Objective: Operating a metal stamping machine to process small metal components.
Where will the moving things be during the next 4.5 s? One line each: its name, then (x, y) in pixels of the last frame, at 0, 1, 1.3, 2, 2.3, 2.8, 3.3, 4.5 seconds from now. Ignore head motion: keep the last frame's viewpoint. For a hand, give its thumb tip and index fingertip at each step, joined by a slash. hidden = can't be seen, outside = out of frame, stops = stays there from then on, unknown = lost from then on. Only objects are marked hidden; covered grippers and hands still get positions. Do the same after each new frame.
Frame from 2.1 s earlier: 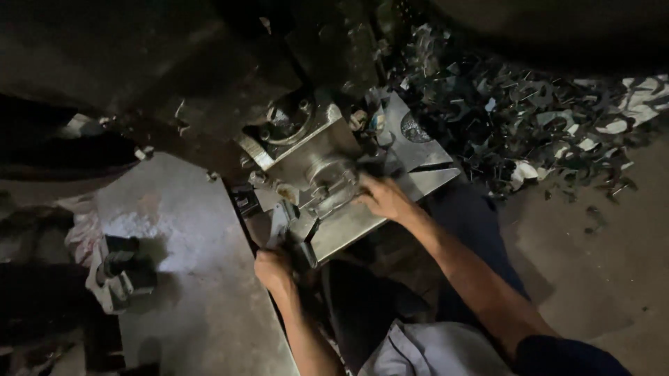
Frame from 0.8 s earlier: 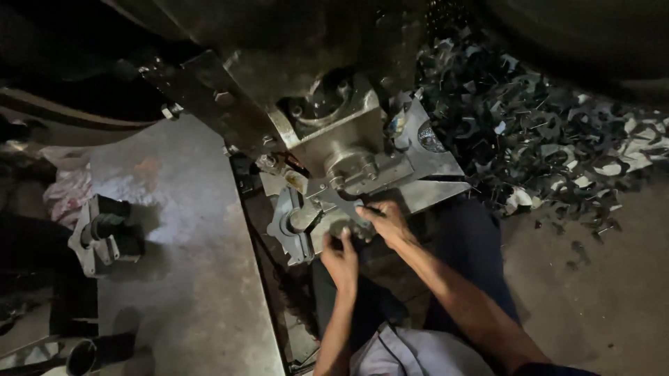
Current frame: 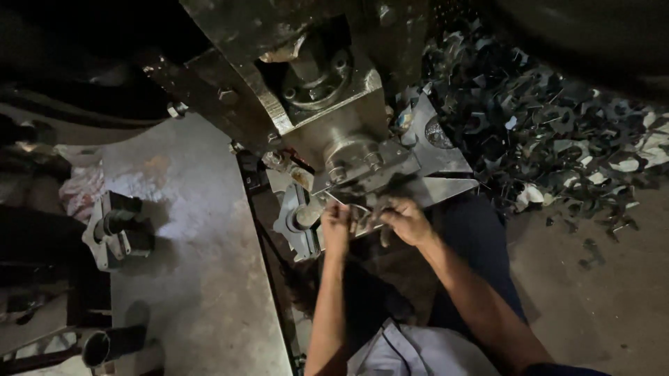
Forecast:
notched metal plate: (363, 212) (383, 171) (392, 179) hidden hidden hidden hidden hidden
notched metal plate: (286, 220) (282, 218) (286, 223) (350, 216) (362, 219) (365, 214) (386, 181) hidden
notched metal plate: hidden hidden hidden (281, 229) (281, 229) (281, 229) (281, 229) (337, 214)
left hand: (346, 205)/(350, 205) (277, 233)/(269, 242) (279, 230)/(269, 241) (338, 200)/(339, 207) (344, 231)/(330, 222) (346, 206)/(346, 206) (315, 232)/(299, 219) (340, 205)/(340, 218)
right hand: (382, 214)/(375, 215) (381, 184)/(376, 167) (402, 173)/(403, 166) (362, 217)/(363, 229) (383, 188)/(365, 207) (397, 195)/(376, 199) (380, 200)/(373, 190) (370, 217)/(366, 222)

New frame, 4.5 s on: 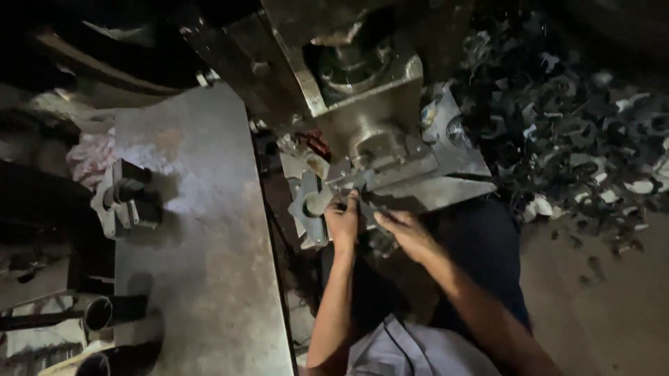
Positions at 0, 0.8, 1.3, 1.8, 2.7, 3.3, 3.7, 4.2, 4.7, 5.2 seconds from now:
notched metal plate: (358, 201) (364, 197) (378, 189) (399, 182) (422, 158) hidden hidden hidden hidden hidden
notched metal plate: (300, 207) (300, 207) (300, 207) (300, 207) (300, 198) (366, 204) (367, 192) (373, 194) (379, 200) (407, 174)
left hand: (355, 194)/(354, 207) (364, 227)/(360, 224) (362, 200)/(357, 184) (363, 216)/(363, 207) (299, 206)/(291, 220) (360, 199)/(359, 212) (364, 209)/(364, 220) (363, 213)/(348, 201) (362, 191)/(363, 195) (327, 221)/(317, 206)
right hand: (384, 209)/(378, 214) (375, 201)/(375, 210) (407, 187)/(400, 191) (397, 196)/(388, 186) (408, 166)/(410, 161) (384, 204)/(378, 219) (377, 190)/(386, 211) (389, 185)/(387, 203) (421, 187)/(405, 192) (405, 191)/(398, 179)

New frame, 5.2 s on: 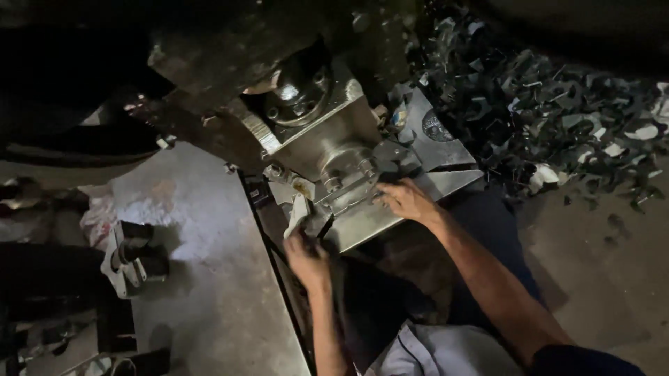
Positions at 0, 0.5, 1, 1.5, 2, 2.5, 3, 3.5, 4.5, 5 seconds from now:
notched metal plate: (297, 216) (294, 222) (337, 231) (346, 211) (369, 205) (359, 214) (384, 184) (386, 165) hidden hidden
notched metal plate: hidden hidden (288, 231) (288, 231) (288, 231) (288, 231) (288, 231) (279, 230) (346, 217) (357, 200)
left hand: (312, 240)/(299, 227) (290, 232)/(286, 246) (327, 235)/(328, 246) (332, 201)/(336, 211) (348, 233)/(329, 221) (343, 213)/(343, 218) (298, 241)/(276, 238) (283, 240)/(283, 242) (338, 237)/(331, 237) (348, 213)/(336, 194)
right hand: (385, 196)/(376, 186) (372, 194)/(378, 172) (471, 139)/(458, 132) (361, 213)/(360, 217) (379, 194)/(361, 215) (387, 209)/(380, 212) (387, 198)/(379, 188) (383, 181)/(382, 169) (358, 215)/(359, 218) (381, 194)/(374, 193)

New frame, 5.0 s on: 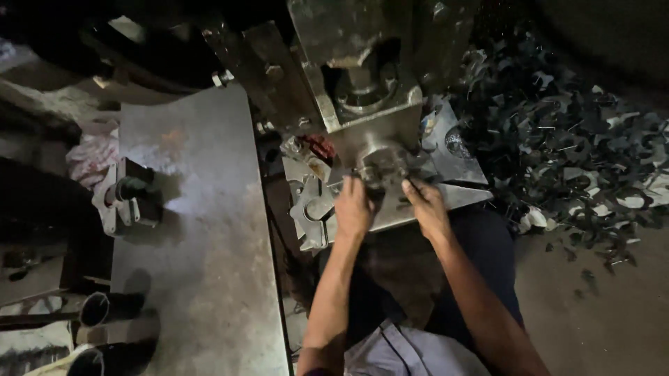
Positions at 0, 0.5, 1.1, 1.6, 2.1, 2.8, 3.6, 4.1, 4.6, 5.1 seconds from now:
notched metal plate: (380, 186) (383, 200) (402, 174) (430, 175) hidden hidden hidden hidden hidden hidden
notched metal plate: (301, 211) (301, 211) (301, 206) (327, 221) (364, 207) (379, 202) (405, 177) (405, 165) (511, 109) hidden
notched metal plate: hidden hidden hidden (309, 210) (309, 210) (309, 210) (309, 210) (301, 199) (363, 212) (367, 201)
left hand: (369, 198)/(361, 176) (360, 214)/(361, 203) (298, 218)/(288, 234) (318, 231)/(309, 235) (357, 195)/(356, 208) (369, 208)/(356, 192) (317, 223)/(291, 208) (293, 209)/(283, 218) (352, 208)/(350, 216) (357, 192)/(353, 202)
right hand: (406, 184)/(398, 182) (389, 207)/(381, 201) (387, 195)/(392, 169) (428, 182)/(426, 179) (377, 211)/(374, 215) (401, 194)/(393, 205) (398, 194)/(391, 183) (391, 181)/(401, 155) (415, 177)/(420, 174) (380, 205)/(377, 208)

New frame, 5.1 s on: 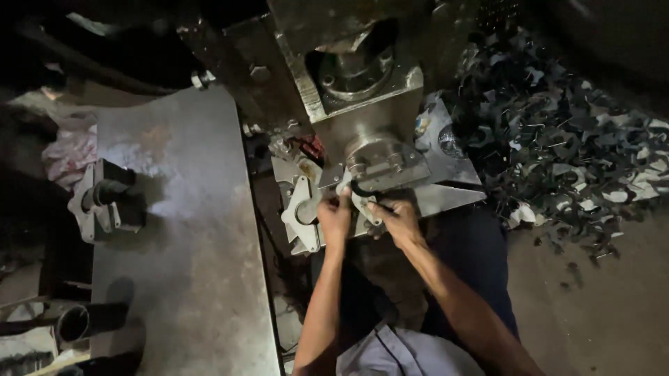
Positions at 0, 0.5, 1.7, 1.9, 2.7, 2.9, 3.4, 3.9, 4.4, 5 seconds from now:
notched metal plate: (356, 198) (381, 192) (419, 160) (421, 159) hidden hidden hidden hidden hidden hidden
notched metal plate: (294, 213) (294, 213) (294, 213) (290, 194) (351, 199) (350, 194) (378, 192) (373, 208) (407, 172) (409, 162)
notched metal plate: hidden hidden hidden hidden (291, 205) (291, 205) (291, 205) (291, 205) (291, 205) (273, 200)
left hand: (346, 187)/(343, 196) (360, 204)/(343, 189) (287, 203)/(279, 216) (287, 203)/(281, 208) (342, 180)/(340, 197) (346, 200)/(341, 206) (360, 202)/(347, 185) (350, 200)/(353, 202) (293, 218)/(273, 207) (286, 205)/(274, 213)
right hand: (369, 200)/(367, 203) (394, 180)/(389, 192) (386, 183)/(382, 170) (391, 176)/(402, 153) (370, 200)/(366, 203) (368, 196)/(367, 203) (397, 188)/(382, 203) (386, 211)/(378, 211) (386, 190)/(378, 180) (400, 167)/(396, 160)

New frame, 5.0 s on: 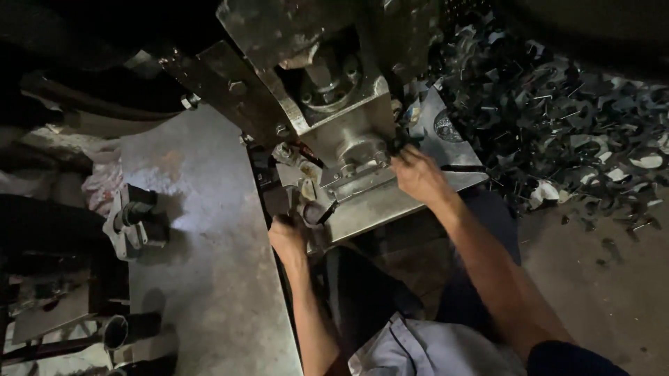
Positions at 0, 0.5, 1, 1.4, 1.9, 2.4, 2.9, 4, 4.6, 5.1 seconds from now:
notched metal plate: (282, 209) (351, 197) (349, 197) (366, 190) (375, 195) (392, 175) (388, 174) hidden hidden hidden
rust-stained notched metal plate: hidden (299, 214) (299, 214) (299, 214) (299, 214) (299, 214) (298, 205) (352, 190) stops
left hand: (296, 213)/(285, 222) (347, 190)/(346, 196) (354, 225)/(348, 226) (355, 200)/(344, 184) (331, 223)/(326, 207) (300, 225)/(290, 231) (295, 219)/(288, 233) (342, 178)/(342, 190) (352, 220)/(345, 215) (345, 195)/(343, 188)
right hand: (400, 162)/(396, 157) (374, 199)/(371, 209) (368, 197)/(366, 203) (386, 184)/(378, 190) (385, 204)/(381, 197) (392, 191)/(384, 181) (389, 189)/(380, 179) (387, 194)/(383, 197) (364, 190)/(361, 192) (400, 181)/(391, 185)

